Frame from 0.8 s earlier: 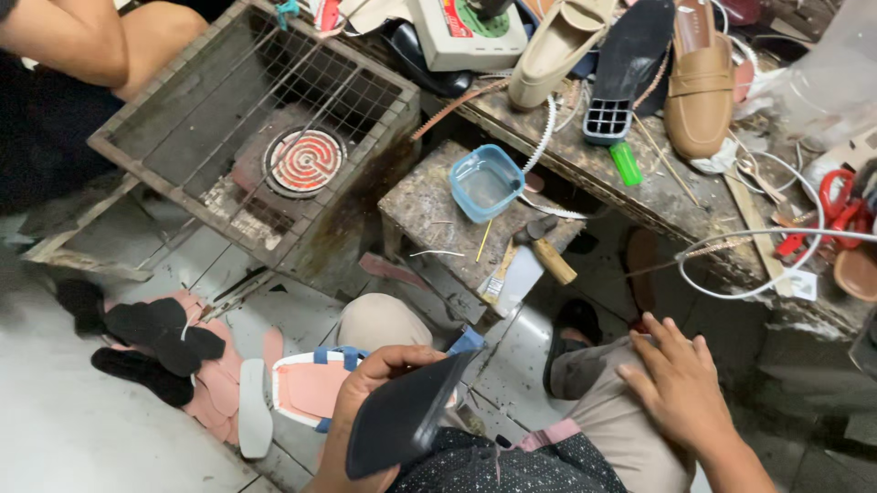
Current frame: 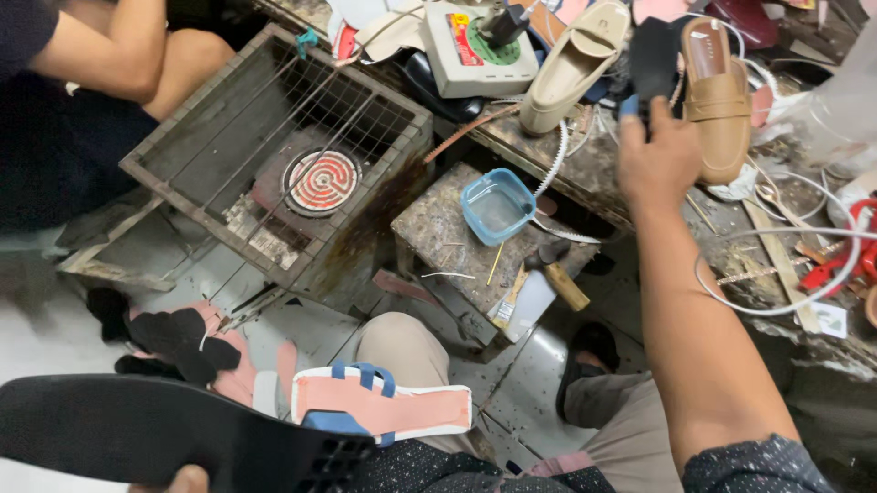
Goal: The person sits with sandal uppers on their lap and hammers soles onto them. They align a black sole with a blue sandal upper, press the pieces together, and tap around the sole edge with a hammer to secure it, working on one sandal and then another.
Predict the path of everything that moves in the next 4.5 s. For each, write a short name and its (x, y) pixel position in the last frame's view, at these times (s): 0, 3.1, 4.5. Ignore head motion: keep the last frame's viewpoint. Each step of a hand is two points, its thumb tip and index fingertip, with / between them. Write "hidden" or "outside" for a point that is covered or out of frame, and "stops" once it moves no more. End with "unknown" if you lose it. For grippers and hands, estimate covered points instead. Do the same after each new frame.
black sole with blue heel: (185, 435) (270, 349) (514, 312)
black sole with blue heel: (651, 68) (359, 138) (359, 138)
blue-strapped sandal upper with pink underside: (381, 404) (381, 404) (416, 372)
left hand: (200, 431)/(192, 386) (262, 392)/(251, 342) (355, 359)/(309, 337)

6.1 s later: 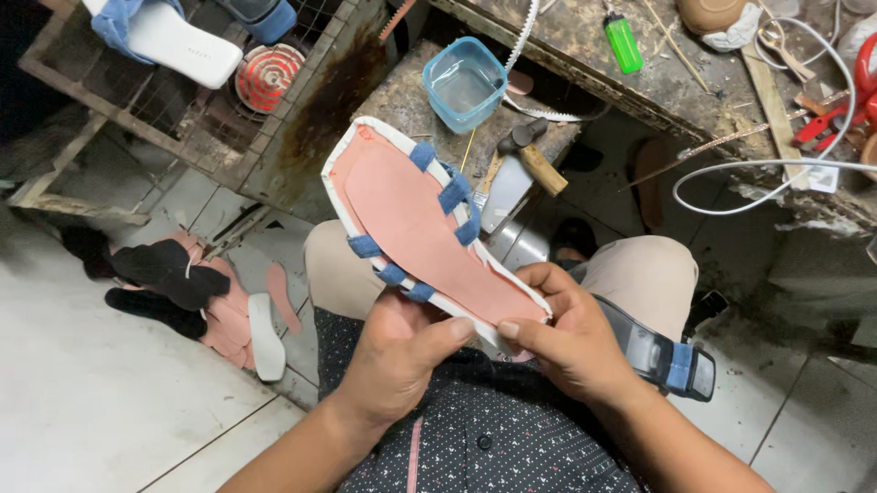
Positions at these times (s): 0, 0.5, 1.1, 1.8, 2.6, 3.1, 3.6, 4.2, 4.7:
blue-strapped sandal upper with pink underside: (428, 240) (429, 254) (420, 241) (402, 229) (388, 232) (392, 224) (390, 222) (419, 233) (517, 266)
left hand: (452, 311)/(452, 249) (457, 314)/(464, 273) (444, 295)/(437, 247) (421, 273)/(412, 223) (425, 272)/(407, 225) (414, 254)/(408, 220) (422, 254)/(412, 222) (468, 289)/(457, 247) (397, 233)/(436, 245)
right hand: (513, 323)/(510, 283) (494, 291)/(495, 300) (494, 293)/(486, 302) (522, 293)/(496, 304) (517, 282)/(512, 290) (509, 305)/(494, 301) (509, 296)/(496, 296) (515, 304)/(506, 281) (606, 275)/(595, 237)

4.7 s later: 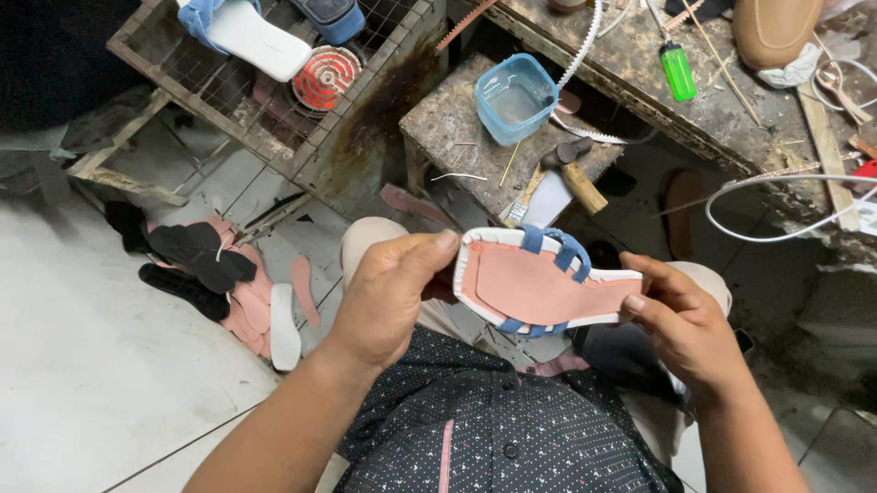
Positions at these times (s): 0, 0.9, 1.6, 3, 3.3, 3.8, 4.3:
black sole with blue heel: (633, 359) (633, 359) (633, 359) (694, 407) (689, 417) (705, 351) (748, 321)
blue-strapped sandal upper with pink underside: (545, 283) (572, 299) (564, 287) (614, 281) (635, 303) (648, 285) (650, 272)
left hand: (439, 237)/(474, 253) (490, 277)/(489, 296) (481, 291)/(504, 215) (565, 255)/(571, 234) (605, 293)/(621, 258) (608, 324)/(637, 266) (628, 328)/(640, 262)
right hand: (635, 301)/(626, 262) (665, 300)/(662, 263) (645, 312)/(626, 282) (683, 440)/(668, 401) (669, 406)/(656, 381) (672, 356)/(658, 333) (676, 351)/(662, 326)

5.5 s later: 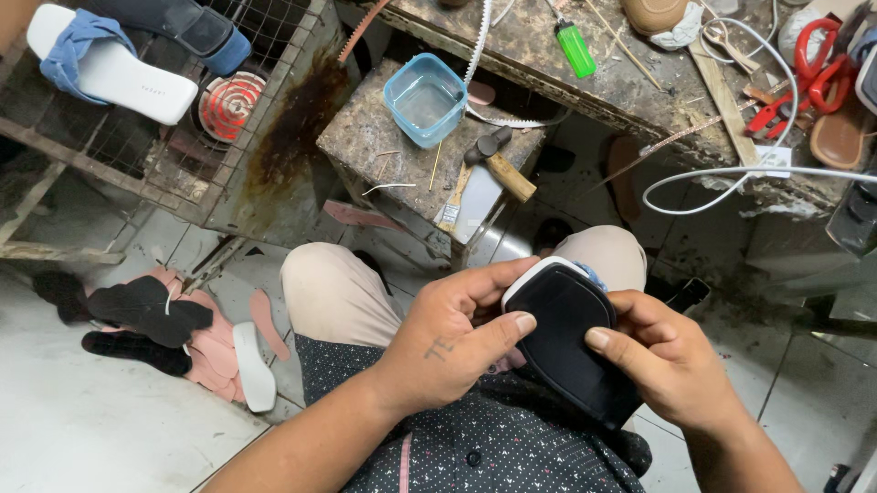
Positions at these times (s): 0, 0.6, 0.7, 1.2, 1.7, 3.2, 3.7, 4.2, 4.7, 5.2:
black sole with blue heel: (573, 345) (550, 358) (548, 359) (555, 361) (628, 340) (610, 330) (587, 342) (577, 335) (575, 341) (573, 351)
blue-strapped sandal upper with pink underside: (559, 268) (535, 291) (536, 292) (553, 298) (583, 285) (553, 297) (541, 311) (539, 306) (538, 313) (539, 325)
left hand: (523, 322)/(543, 268) (523, 323)/(534, 278) (522, 323)/(533, 278) (494, 305)/(500, 272) (536, 337)/(517, 307) (556, 326)/(563, 220) (554, 363)/(571, 260) (550, 370)/(568, 264) (549, 377)/(569, 267) (548, 384)/(580, 277)
right hand: (598, 337)/(585, 311) (571, 354)/(565, 330) (569, 356)/(564, 332) (629, 451)/(590, 388) (738, 353)/(750, 265) (621, 404)/(653, 289) (582, 384)/(617, 289) (579, 381)/(599, 286) (570, 381)/(605, 289) (567, 383)/(607, 301)

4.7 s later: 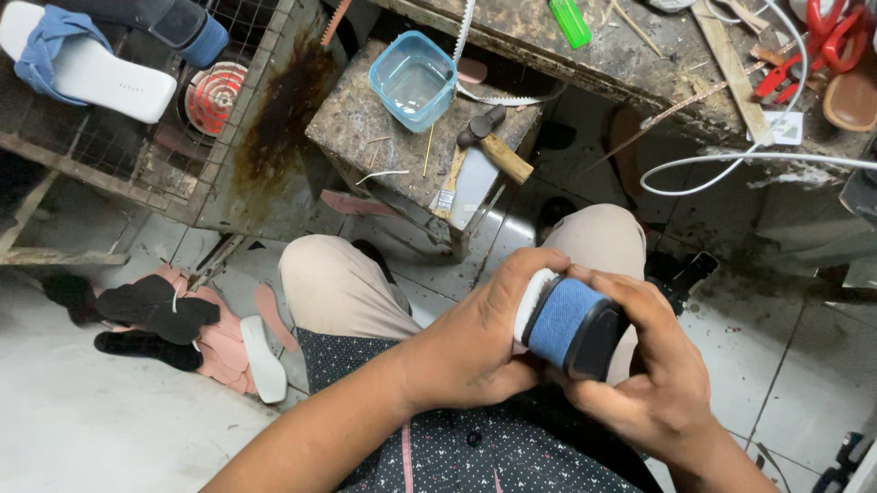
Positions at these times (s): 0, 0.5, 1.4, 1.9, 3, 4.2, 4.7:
black sole with blue heel: (570, 331) (567, 343) (517, 315) (510, 314) (459, 208) (502, 232) (491, 205)
blue-strapped sandal upper with pink underside: (530, 304) (531, 318) (554, 272) (519, 283) (503, 201) (471, 220) (535, 198)
left hand: (545, 370)/(559, 255) (543, 378)/(569, 268) (515, 353)/(499, 272) (497, 341)/(482, 274) (460, 335)/(479, 305) (480, 311)/(472, 268) (441, 307)/(437, 247)
right hand: (567, 372)/(599, 277) (564, 375)/(600, 290) (500, 357)/(522, 297) (538, 316)/(546, 286) (473, 364)/(483, 274) (486, 352)/(467, 317) (501, 336)/(505, 272)

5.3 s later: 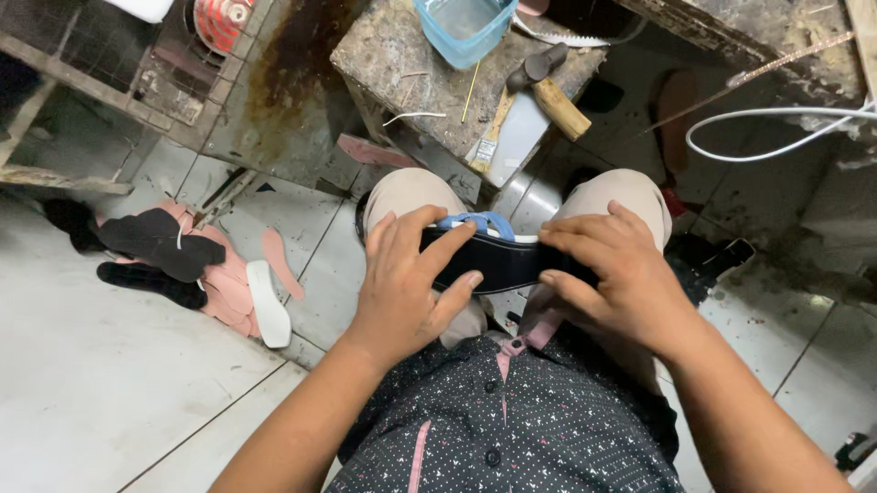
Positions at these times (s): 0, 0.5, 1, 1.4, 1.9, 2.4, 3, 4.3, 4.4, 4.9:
black sole with blue heel: (510, 263) (514, 267) (513, 280) (509, 278) (499, 272) (493, 273) (497, 281) (580, 236) (550, 257) (502, 253)
blue-strapped sandal upper with pink underside: (500, 231) (509, 242) (508, 260) (504, 255) (490, 242) (488, 243) (494, 246) (559, 198) (550, 222) (508, 222)
left hand: (475, 281)/(464, 225) (479, 271)/(459, 239) (480, 287)/(459, 262) (480, 280)/(459, 254) (478, 274)/(456, 244) (468, 269)/(453, 236) (462, 278)/(456, 249) (499, 329)/(466, 227) (471, 313)/(463, 230) (481, 273)/(485, 220)
right hand: (552, 281)/(544, 235) (548, 281)/(556, 228) (549, 287)/(538, 261) (548, 276)/(539, 257) (512, 278)/(516, 253) (494, 277)/(504, 232) (488, 288)/(488, 248) (679, 222)/(691, 178) (639, 238)/(660, 182) (532, 261)/(542, 223)

